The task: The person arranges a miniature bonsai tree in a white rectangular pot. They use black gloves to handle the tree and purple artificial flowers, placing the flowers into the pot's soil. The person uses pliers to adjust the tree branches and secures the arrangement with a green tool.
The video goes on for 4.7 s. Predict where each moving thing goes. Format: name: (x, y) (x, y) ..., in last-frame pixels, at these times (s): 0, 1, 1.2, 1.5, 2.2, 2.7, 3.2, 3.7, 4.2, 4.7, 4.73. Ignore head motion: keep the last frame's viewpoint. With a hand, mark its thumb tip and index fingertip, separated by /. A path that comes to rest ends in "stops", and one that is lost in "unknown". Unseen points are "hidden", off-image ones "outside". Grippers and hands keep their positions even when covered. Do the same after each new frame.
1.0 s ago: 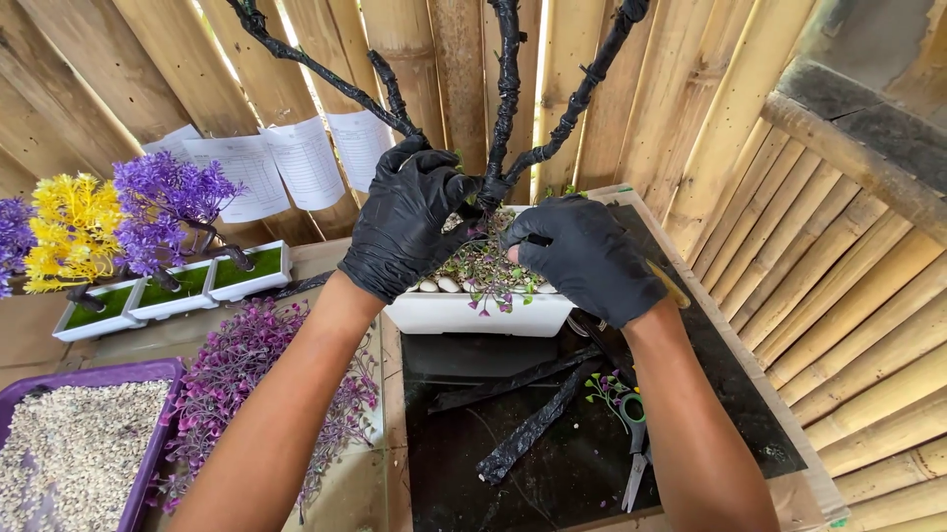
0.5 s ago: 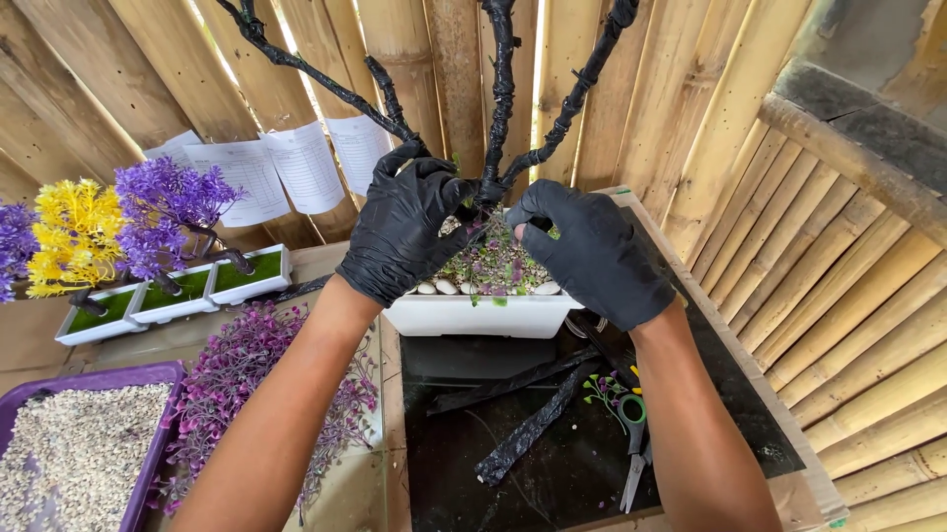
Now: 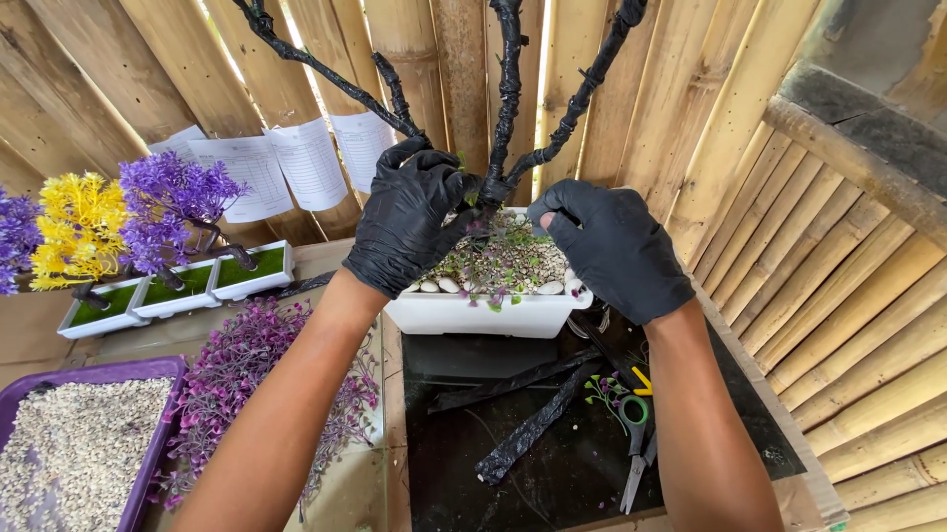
purple artificial flower sprig: (493, 266) (495, 265) (491, 263) (483, 241) (492, 222) (492, 209) (492, 200) (493, 209) (505, 272) (501, 291) (501, 291)
left hand: (481, 208)/(475, 184) (467, 191)/(466, 184) (464, 192)/(466, 188) (458, 190)/(463, 189) (451, 183)/(466, 191) (446, 187)/(466, 196) (443, 184)/(465, 193) (444, 185)/(468, 194) (462, 195)/(467, 197) (424, 208)/(434, 183) (413, 210)/(423, 183)
right hand: (537, 207)/(533, 212) (510, 221)/(511, 199) (506, 223)/(512, 200) (511, 225)/(517, 198) (522, 248)/(521, 220) (534, 224)/(538, 242) (529, 224)/(533, 232) (524, 238)/(517, 216) (523, 232)/(516, 205) (553, 202)/(536, 180) (556, 201)/(539, 179)

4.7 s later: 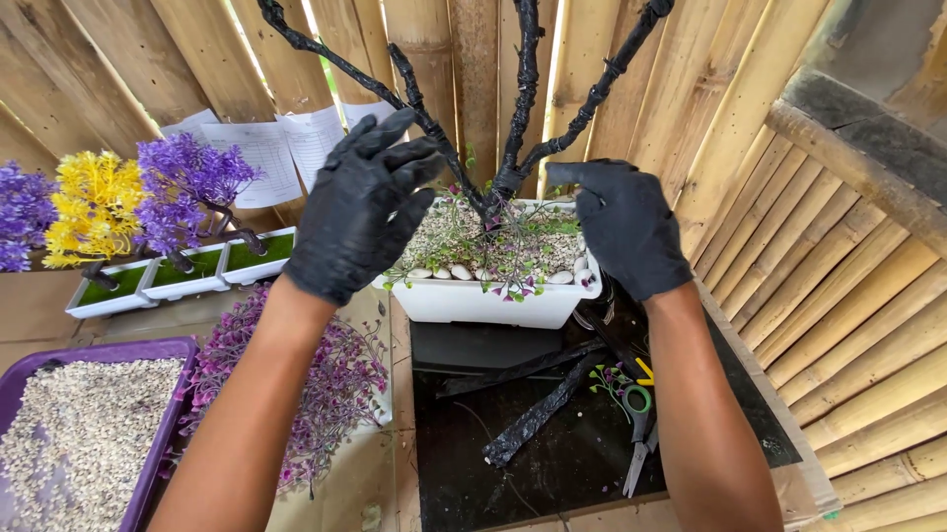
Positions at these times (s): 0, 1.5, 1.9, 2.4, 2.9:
purple artificial flower sprig: hidden (350, 412) (346, 400) (354, 356) (344, 358)
left hand: (432, 196)/(442, 170) (300, 364)/(301, 341) (328, 379)/(325, 346) (296, 375)/(304, 345) (318, 382)/(330, 381)
right hand: (568, 193)/(553, 170) (377, 468)/(376, 450) (376, 447)/(372, 419) (407, 333)/(402, 316) (385, 363)/(359, 322)

